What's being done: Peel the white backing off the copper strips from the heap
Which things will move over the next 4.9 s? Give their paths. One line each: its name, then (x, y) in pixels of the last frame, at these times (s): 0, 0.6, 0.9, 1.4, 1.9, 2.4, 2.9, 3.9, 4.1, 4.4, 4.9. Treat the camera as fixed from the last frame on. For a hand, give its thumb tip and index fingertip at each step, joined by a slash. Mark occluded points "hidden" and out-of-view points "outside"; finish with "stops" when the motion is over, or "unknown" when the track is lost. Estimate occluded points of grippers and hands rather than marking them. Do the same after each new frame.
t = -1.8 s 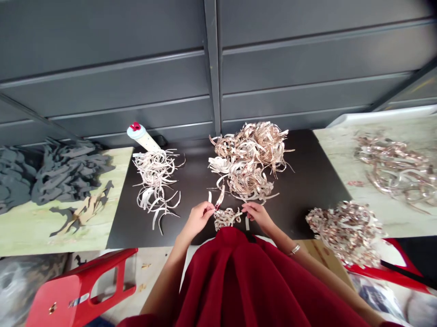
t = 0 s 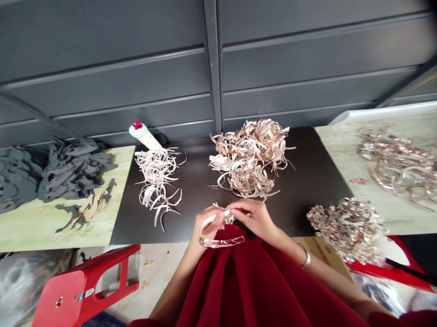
curved copper strip: (203, 240) (214, 245) (217, 243) (229, 237) (209, 243) (202, 194) (213, 191) (219, 188) (216, 191) (216, 192) (211, 200)
white backing strip: hidden hidden hidden hidden hidden hidden hidden hidden hidden (222, 218) (220, 228)
left hand: (224, 211)/(224, 227) (226, 215)/(228, 230) (224, 212)/(225, 230) (228, 215)/(227, 231) (219, 215)/(217, 231) (223, 210)/(219, 224) (226, 217)/(218, 229) (217, 223)/(220, 232) (218, 222)/(220, 232) (221, 223)/(218, 237) (228, 226)/(223, 205)
right hand: (230, 211)/(226, 211) (231, 211)/(229, 221) (231, 209)/(227, 216) (231, 213)/(232, 219) (224, 213)/(225, 212) (225, 217)/(228, 219) (223, 217)/(227, 221) (230, 218)/(231, 218) (220, 215)/(229, 221) (226, 213)/(230, 220) (224, 218)/(217, 211)

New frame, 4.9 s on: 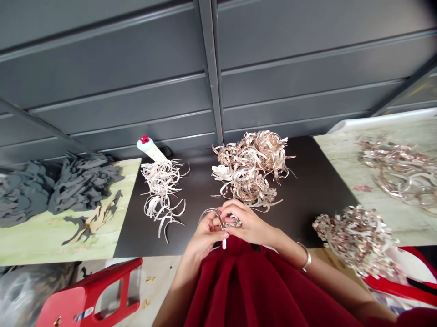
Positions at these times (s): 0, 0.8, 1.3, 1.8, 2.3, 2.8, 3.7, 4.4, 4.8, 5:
curved copper strip: (214, 210) (210, 213) (212, 218) (221, 213) (224, 217) (226, 223) (219, 222) (213, 220) (190, 219) (187, 220)
white backing strip: (224, 238) (218, 238) (229, 219) (239, 212) (230, 225) (242, 242) (228, 225) (235, 225) (227, 223) (225, 208)
left hand: (232, 235)/(227, 215) (227, 231)/(220, 215) (223, 237)/(225, 231) (227, 228)/(223, 234) (225, 226)/(223, 237) (228, 229)/(225, 243) (224, 221)/(228, 218) (225, 230)/(228, 235) (214, 230)/(220, 234) (211, 235)/(219, 238)
right hand: (227, 228)/(221, 221) (232, 222)/(220, 219) (243, 216)/(240, 212) (255, 205)/(263, 202) (227, 222)/(232, 217) (229, 222)/(233, 223) (231, 224)/(219, 221) (244, 220)/(240, 208) (231, 217)/(230, 210) (227, 204)/(227, 204)

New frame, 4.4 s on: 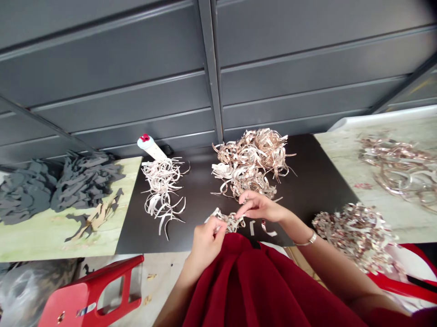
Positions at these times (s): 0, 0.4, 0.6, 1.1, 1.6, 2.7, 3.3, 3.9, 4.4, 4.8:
curved copper strip: (212, 216) (190, 216) (186, 216) (182, 207) (167, 223) hidden hidden hidden hidden hidden
curved copper strip: hidden hidden hidden hidden hidden (194, 199) (190, 228) (183, 259) (180, 248) (174, 246)
white backing strip: (234, 221) (226, 219) (224, 205) (222, 219) hidden hidden hidden hidden hidden hidden
left hand: (224, 225)/(226, 230) (213, 226)/(218, 230) (210, 230)/(218, 233) (179, 213)/(181, 214) (191, 202)/(192, 196) (215, 200)/(215, 199) (221, 212)/(221, 217) (214, 220)/(219, 221) (215, 212)/(218, 221) (215, 211)/(224, 224)
right hand: (243, 215)/(239, 205) (230, 213)/(229, 206) (226, 201)/(227, 201) (226, 227)/(222, 229) (234, 212)/(228, 211) (221, 202)/(221, 208) (225, 210)/(223, 216) (223, 218)/(219, 221) (217, 208)/(221, 215) (215, 203)/(221, 213)

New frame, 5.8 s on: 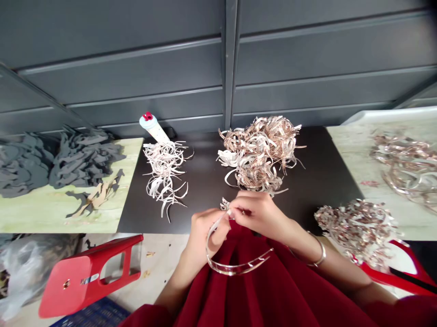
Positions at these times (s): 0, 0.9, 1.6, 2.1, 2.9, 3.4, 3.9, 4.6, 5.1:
curved copper strip: (212, 264) (212, 255) (210, 234) (199, 194) (205, 189) (199, 194) (201, 193) (220, 196) (219, 183)
left hand: (227, 215)/(223, 238) (225, 216)/(223, 234) (229, 198)/(229, 217) (229, 191)/(227, 211) (235, 203)/(231, 210) (229, 202)/(225, 208) (230, 203)/(226, 212) (233, 212)/(234, 226) (228, 210)/(231, 221)
right hand: (234, 207)/(232, 217) (233, 210)/(230, 215) (232, 196)/(234, 201) (236, 189)/(236, 197) (237, 209)/(242, 212) (236, 210)/(235, 213) (235, 211)/(234, 218) (233, 211)/(237, 221) (245, 207)/(236, 210)

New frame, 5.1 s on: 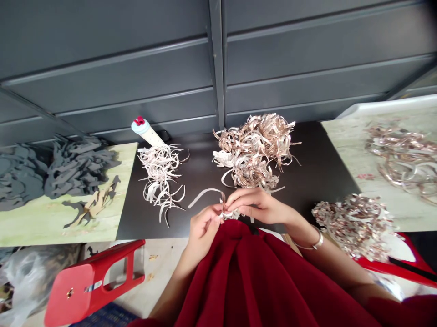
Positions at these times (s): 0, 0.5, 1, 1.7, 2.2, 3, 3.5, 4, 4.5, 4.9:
curved copper strip: (212, 190) (213, 178) (213, 185) (214, 185) (213, 199) (214, 206) (220, 202) (221, 204) (225, 208) (223, 207)
white backing strip: hidden (224, 212) (225, 201) (227, 199) (229, 211) (233, 209) (238, 207) (240, 194) (244, 225) (231, 211)
left hand: (221, 217)/(225, 227) (218, 215)/(224, 225) (232, 204)/(228, 194) (236, 205)/(228, 192) (233, 226)/(230, 205) (227, 237)/(229, 224) (231, 213)/(231, 212) (224, 214)/(226, 226) (228, 217)/(229, 232) (225, 220)/(231, 218)
right hand: (237, 215)/(230, 217) (231, 209)/(235, 212) (228, 199)/(224, 202) (232, 200)/(219, 197) (238, 208)/(225, 203) (246, 205)/(248, 203) (253, 204)/(254, 207) (255, 182)/(249, 185) (228, 211)/(233, 213) (229, 210)/(226, 208)

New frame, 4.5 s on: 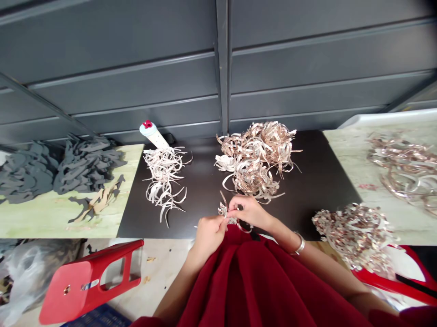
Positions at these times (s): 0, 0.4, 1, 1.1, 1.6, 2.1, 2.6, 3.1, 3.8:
curved copper strip: (224, 209) (222, 209) (221, 207) (220, 207) (221, 211) (192, 206) (185, 210) (175, 202) hidden
curved copper strip: (223, 183) (223, 183) (223, 183) (223, 183) (223, 183) (223, 183) (223, 183) (223, 183) (206, 194)
white backing strip: (242, 227) (230, 212) (230, 211) (230, 211) (233, 211) (230, 215) (223, 205) hidden hidden
left hand: (227, 218)/(227, 233) (224, 221)/(230, 220) (229, 218)/(230, 212) (229, 214)/(228, 209) (227, 216)/(226, 214) (213, 221)/(223, 221) (194, 209)/(198, 209) (178, 201)/(181, 201) (213, 200)/(218, 210)
right hand: (227, 213)/(232, 214) (229, 211)/(226, 209) (233, 209)/(227, 201) (231, 211)/(224, 201) (242, 210)/(227, 204) (241, 208)/(237, 201) (229, 204)/(222, 204) (226, 203)/(221, 199) (226, 196)/(221, 193)

